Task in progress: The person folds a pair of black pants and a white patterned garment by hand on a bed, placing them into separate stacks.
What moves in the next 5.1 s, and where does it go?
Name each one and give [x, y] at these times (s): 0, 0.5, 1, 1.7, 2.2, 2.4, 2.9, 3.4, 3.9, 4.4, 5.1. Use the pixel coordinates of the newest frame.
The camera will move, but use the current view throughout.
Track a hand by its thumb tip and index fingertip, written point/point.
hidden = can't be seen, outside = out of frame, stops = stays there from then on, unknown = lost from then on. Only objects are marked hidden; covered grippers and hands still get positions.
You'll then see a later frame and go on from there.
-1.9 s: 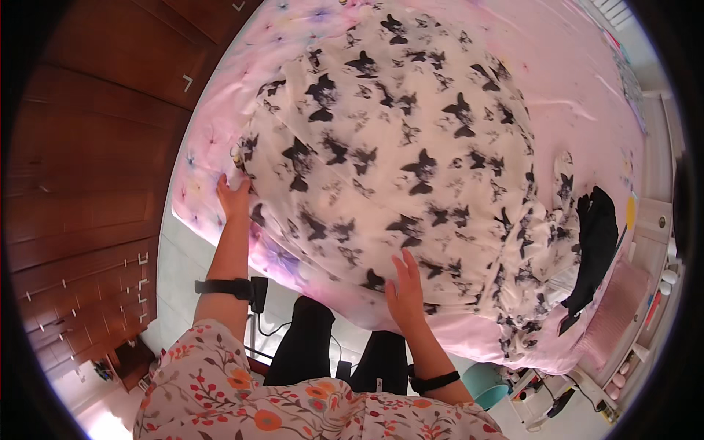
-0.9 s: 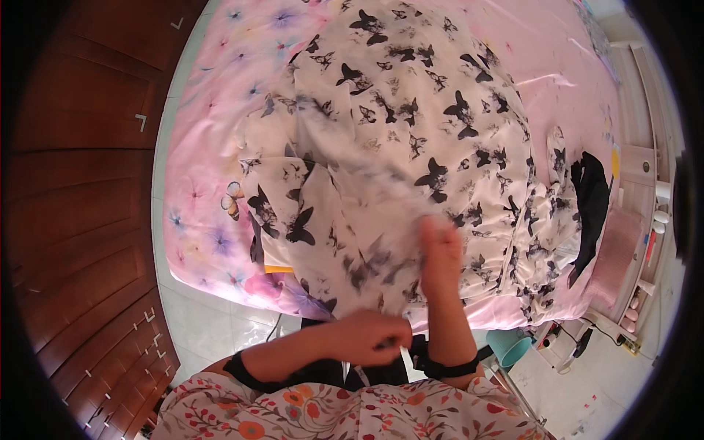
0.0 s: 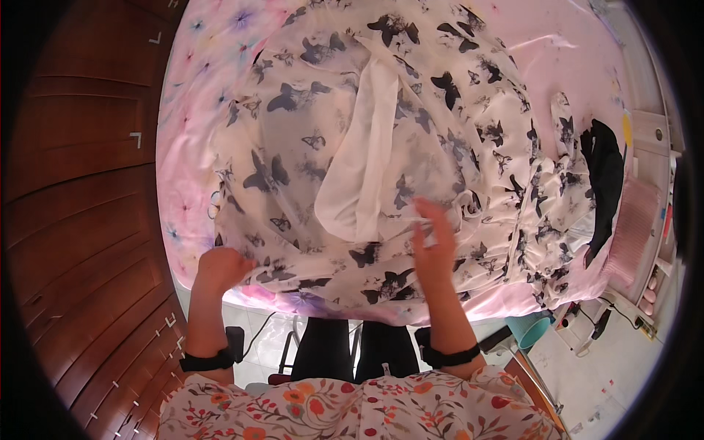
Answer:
white butterfly-print dress: [412, 165] [404, 172] [403, 172] [397, 177] [400, 173] [409, 168] [408, 159] [410, 144] [413, 145] [403, 160] [360, 190]
left hand: [254, 263]/[238, 268] [359, 242]/[349, 236] [350, 258]/[352, 251] [377, 275]/[381, 227] [315, 336]/[316, 322] [308, 311]/[306, 305] [352, 184]/[343, 158] [284, 164]/[289, 188] [284, 196]/[267, 176] [230, 224]/[226, 220] [235, 259]/[222, 248]
right hand: [418, 227]/[421, 205] [350, 277]/[350, 264] [359, 249]/[369, 235] [479, 239]/[469, 222] [404, 242]/[401, 242] [312, 266]/[317, 262] [364, 209]/[363, 216] [326, 103]/[328, 84] [461, 167]/[476, 153] [455, 200]/[466, 191] [241, 223]/[237, 206]

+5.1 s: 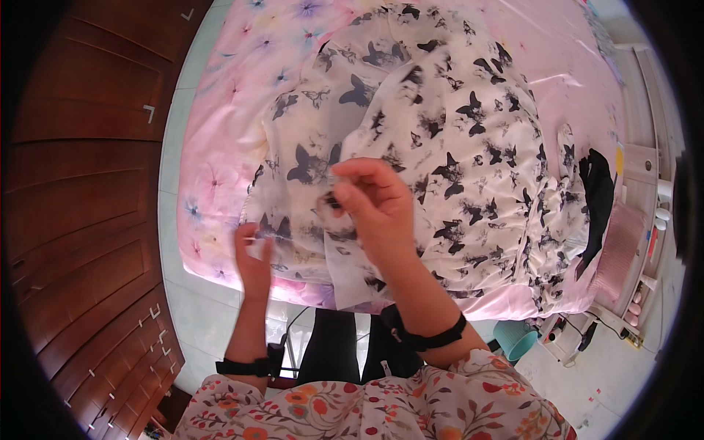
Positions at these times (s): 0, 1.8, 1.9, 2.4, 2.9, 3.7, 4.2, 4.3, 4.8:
white butterfly-print dress: [429, 176] [369, 184] [368, 181] [377, 185] [388, 182] [374, 177] [411, 125] [415, 125] [421, 122]
left hand: [270, 242]/[257, 228] [251, 298]/[249, 302] [246, 291]/[252, 295] [253, 298]/[254, 263] [223, 294]/[228, 293] [251, 212]/[238, 190] [363, 62]/[365, 48] [374, 52]/[374, 44] [393, 36]/[391, 39]
right hand: [342, 184]/[339, 167] [259, 206]/[248, 186] [274, 296]/[265, 266] [284, 292]/[280, 275] [270, 338]/[259, 313] [388, 155]/[401, 136] [367, 151]/[396, 126] [368, 153]/[395, 128] [366, 156]/[389, 134]

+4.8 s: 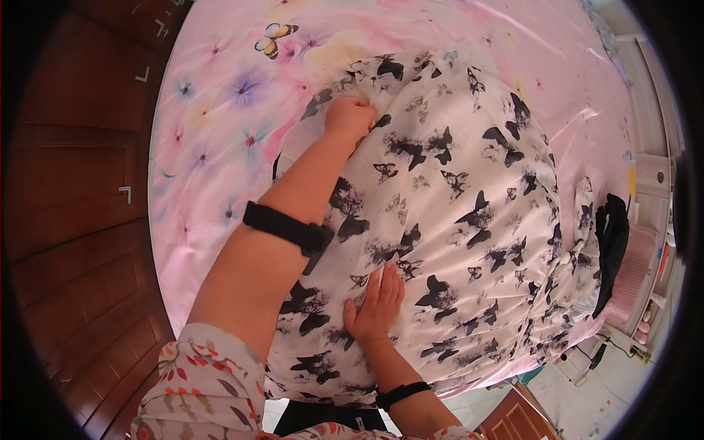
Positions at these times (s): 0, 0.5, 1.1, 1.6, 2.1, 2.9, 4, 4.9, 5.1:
white butterfly-print dress: [416, 236] [419, 228] [431, 227] [447, 272] [453, 270] [444, 248] [422, 287] [431, 306] [429, 314]
left hand: [372, 111]/[371, 116] [352, 26]/[350, 27] [370, 77]/[364, 72] [405, 231]/[394, 226] [459, 292]/[459, 256] [394, 43]/[370, 6] [306, 390]/[308, 387] [311, 382]/[317, 383] [301, 385]/[301, 382]
right hand: [351, 298]/[375, 270] [354, 301]/[377, 274] [353, 300]/[377, 273] [344, 305]/[369, 276] [337, 303]/[351, 277] [348, 300]/[370, 271] [370, 323]/[398, 301] [488, 357]/[481, 358] [478, 367]/[476, 366]

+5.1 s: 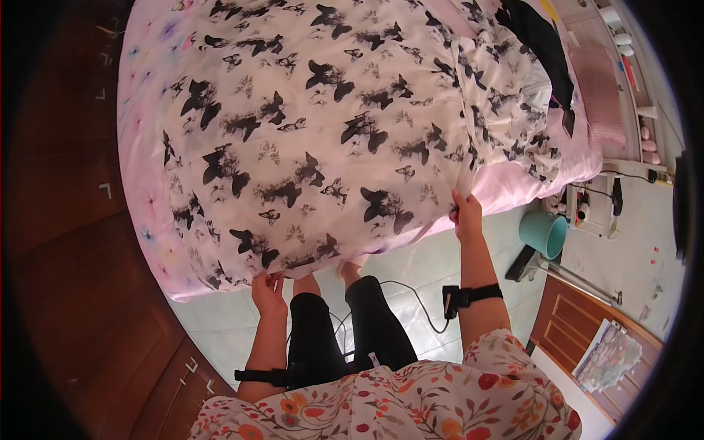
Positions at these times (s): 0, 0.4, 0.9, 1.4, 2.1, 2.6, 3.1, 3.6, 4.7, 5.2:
white butterfly-print dress: [336, 110] [335, 117] [335, 123] [325, 115] [321, 66] [323, 52] [338, 30] [337, 38] [318, 56] [308, 46]
left hand: [262, 273]/[263, 271] [272, 261]/[283, 265] [270, 278]/[271, 269] [201, 269]/[199, 263] [172, 106]/[171, 107] [252, 121]/[251, 87] [293, 58]/[296, 31] [272, 72]/[268, 54] [272, 27]/[258, 18] [130, 57]/[138, 51]
right hand: [454, 189]/[453, 193] [466, 175]/[466, 189] [457, 165]/[453, 164] [466, 167]/[460, 168] [460, 91]/[447, 96] [411, 96]/[411, 73] [410, 51]/[412, 41] outside [375, 96]/[348, 73] [413, 37]/[396, 16]

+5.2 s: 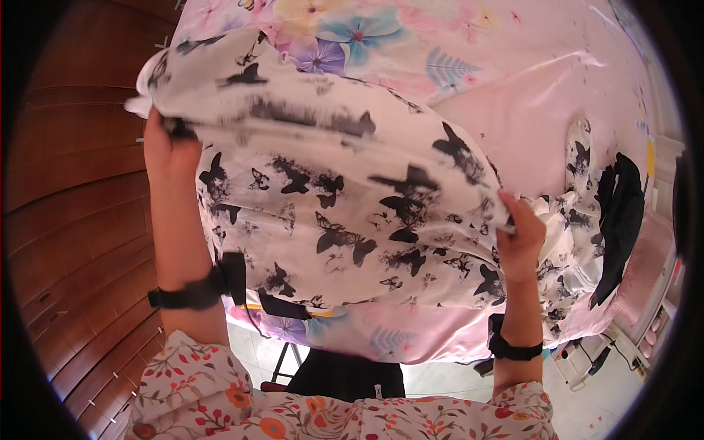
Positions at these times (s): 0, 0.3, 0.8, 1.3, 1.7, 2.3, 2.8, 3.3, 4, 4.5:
white butterfly-print dress: [380, 198] [372, 203] [361, 217] [382, 221] [413, 236] [449, 228] [474, 225] [469, 231] [474, 226] [501, 257]
left hand: [159, 99]/[173, 85] [188, 210]/[195, 197] [187, 234]/[200, 221] [192, 234]/[170, 231] [350, 227]/[358, 194] [424, 147]/[422, 139] [430, 139]/[431, 124] [457, 238]/[472, 204] [427, 284]/[437, 277] [436, 305]/[447, 300]
right hand: [502, 222]/[502, 192] [457, 269]/[450, 246] [468, 273]/[463, 247] [444, 285]/[442, 261] [536, 234]/[541, 206] [568, 222]/[573, 213] [570, 226]/[581, 210] [491, 227]/[511, 205] [513, 349]/[527, 348] [523, 356]/[529, 349]

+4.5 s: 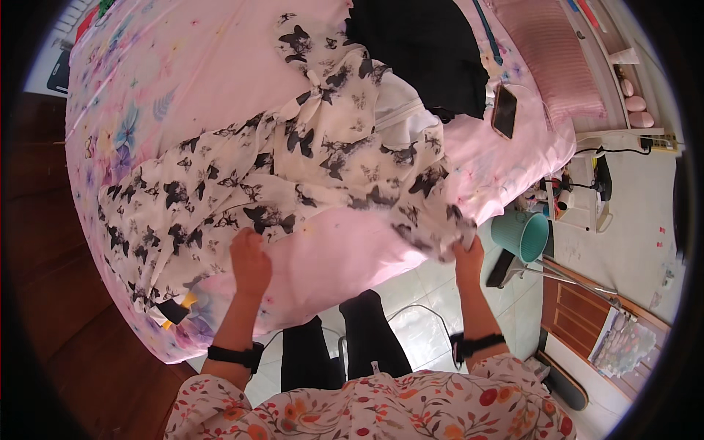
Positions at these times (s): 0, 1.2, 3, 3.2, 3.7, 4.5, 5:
white butterfly-print dress: [269, 176] [280, 173] [281, 193] [284, 187] [278, 191] [282, 193] [285, 203]
left hand: [257, 251]/[258, 240] [344, 208]/[340, 188] [327, 229]/[318, 221] [343, 223]/[333, 200] [360, 215]/[339, 175] [340, 210]/[335, 179] [303, 166]/[311, 135]
right hand: [456, 244]/[461, 233] [425, 156]/[449, 127] [410, 187]/[409, 172] [419, 151]/[419, 141] [357, 92]/[364, 82] [455, 221]/[447, 217] [428, 150]/[434, 154]

